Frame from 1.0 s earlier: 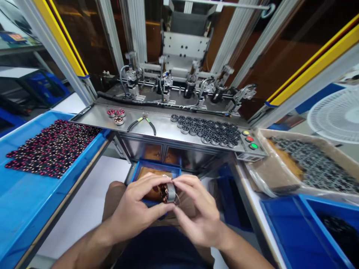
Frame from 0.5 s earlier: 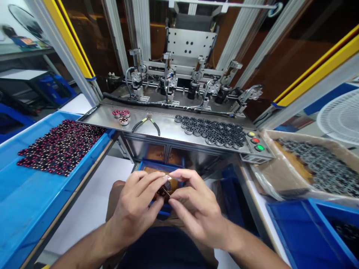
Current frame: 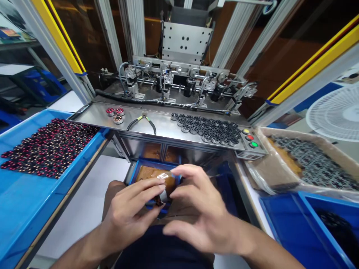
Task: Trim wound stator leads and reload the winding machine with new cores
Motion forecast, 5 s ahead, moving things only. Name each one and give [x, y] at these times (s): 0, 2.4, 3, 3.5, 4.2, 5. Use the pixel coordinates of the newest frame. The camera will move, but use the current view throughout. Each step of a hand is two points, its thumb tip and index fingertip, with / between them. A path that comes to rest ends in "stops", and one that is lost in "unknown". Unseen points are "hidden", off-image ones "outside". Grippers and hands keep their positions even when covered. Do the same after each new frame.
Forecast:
copper-wound stator: [162, 197] [96, 186] [97, 186] [124, 183] [133, 188] [131, 191]
green and black wire cutters: [143, 118] [143, 118] [158, 109] [156, 221] [153, 207] [152, 212]
left hand: [156, 202]/[165, 190] [102, 191]/[96, 173] [101, 194]/[97, 176] [127, 189]/[124, 173] [135, 196]/[134, 179] [130, 195]/[131, 186]
right hand: [169, 213]/[173, 195] [135, 133]/[137, 127] [167, 116]/[164, 111] outside/[157, 216] [160, 224]/[146, 196] [162, 228]/[146, 199]

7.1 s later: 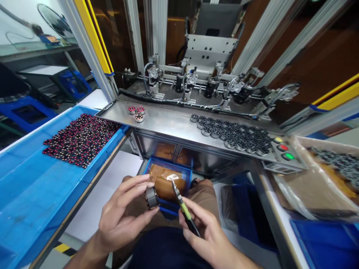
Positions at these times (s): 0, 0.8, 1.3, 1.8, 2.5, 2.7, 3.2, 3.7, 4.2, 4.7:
copper-wound stator: [152, 197] [152, 198] [153, 201] [152, 202] [139, 190] [125, 190] [28, 165] [44, 150] hidden hidden
green and black wire cutters: [182, 203] [175, 226] [173, 222] [174, 225] [175, 154] [176, 140] [158, 115] [157, 115] [158, 116] [161, 118]
left hand: [150, 203]/[146, 188] [146, 203]/[148, 192] [146, 205]/[149, 192] [147, 206]/[151, 194] [136, 195]/[127, 178] [120, 199]/[114, 179] [33, 161]/[26, 161] [49, 145]/[43, 144] [81, 127]/[76, 121] [145, 121]/[140, 108]
right hand: [183, 229]/[176, 197] outside/[173, 214] outside/[171, 213] [181, 258]/[167, 213] unknown

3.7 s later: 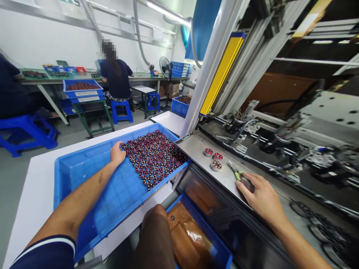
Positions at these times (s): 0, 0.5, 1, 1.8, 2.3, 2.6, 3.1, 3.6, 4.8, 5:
green and black wire cutters: [237, 175] [237, 177] [242, 182] [254, 190] stops
copper-wound stator: [216, 165] [216, 165] [216, 169] hidden hidden hidden hidden hidden hidden outside
left hand: [128, 146]/[125, 142] [160, 149]/[159, 142] [221, 176]/[220, 157] unknown
right hand: [239, 181]/[241, 176] [237, 183]/[240, 176] [239, 186]/[244, 182] unknown

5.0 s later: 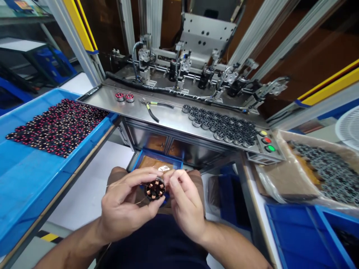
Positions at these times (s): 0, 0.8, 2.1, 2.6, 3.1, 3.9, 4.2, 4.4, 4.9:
copper-wound stator: [155, 189] [152, 186] [156, 191] [159, 194] [159, 192] [150, 204] [142, 221] [131, 233] [152, 225]
left hand: [157, 196]/[157, 178] [158, 195]/[155, 173] [160, 199]/[163, 177] [165, 211]/[171, 183] [165, 202]/[156, 183] [145, 214]/[153, 193] [140, 230]/[140, 210] outside/[118, 255] [141, 218]/[158, 210]
right hand: [174, 177]/[169, 185] [169, 191]/[169, 196] [172, 209]/[174, 195] [165, 216]/[164, 211] [178, 197]/[171, 196] [167, 214]/[161, 222] [163, 231]/[154, 246] [159, 234]/[150, 251] [170, 236]/[161, 237]

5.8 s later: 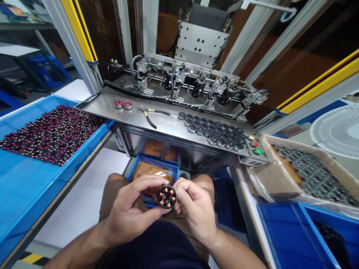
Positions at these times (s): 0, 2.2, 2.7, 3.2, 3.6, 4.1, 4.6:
copper-wound stator: [167, 197] [152, 191] [165, 180] [162, 201] [159, 186] [162, 179] [161, 175]
left hand: [163, 207]/[163, 184] [142, 230]/[145, 180] [157, 199]/[171, 175] [150, 188]/[172, 209] [164, 207]/[157, 176] [162, 189]/[160, 174] [157, 185]/[156, 170]

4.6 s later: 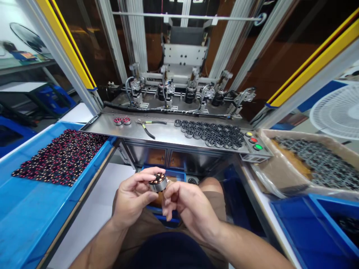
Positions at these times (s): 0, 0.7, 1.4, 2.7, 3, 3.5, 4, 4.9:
green and black wire cutters: [145, 125] [145, 125] [145, 125] [145, 125] [146, 125] [152, 125] [180, 213] [175, 216]
copper-wound stator: [158, 183] [169, 192] [166, 194] [140, 199] [128, 181] [125, 186] [149, 186] [152, 190]
left hand: [156, 193]/[154, 179] [171, 201]/[170, 180] [164, 201]/[169, 185] [141, 206]/[143, 190] [129, 187]/[127, 171] [127, 196]/[124, 177] [152, 194]/[149, 177] [151, 198]/[151, 185]
right hand: [176, 188]/[165, 199] [175, 201]/[173, 183] [186, 192]/[185, 191] [160, 193]/[161, 193] [146, 132]/[149, 119] [153, 128]/[153, 127] [177, 239]/[173, 204] [181, 228]/[167, 199]

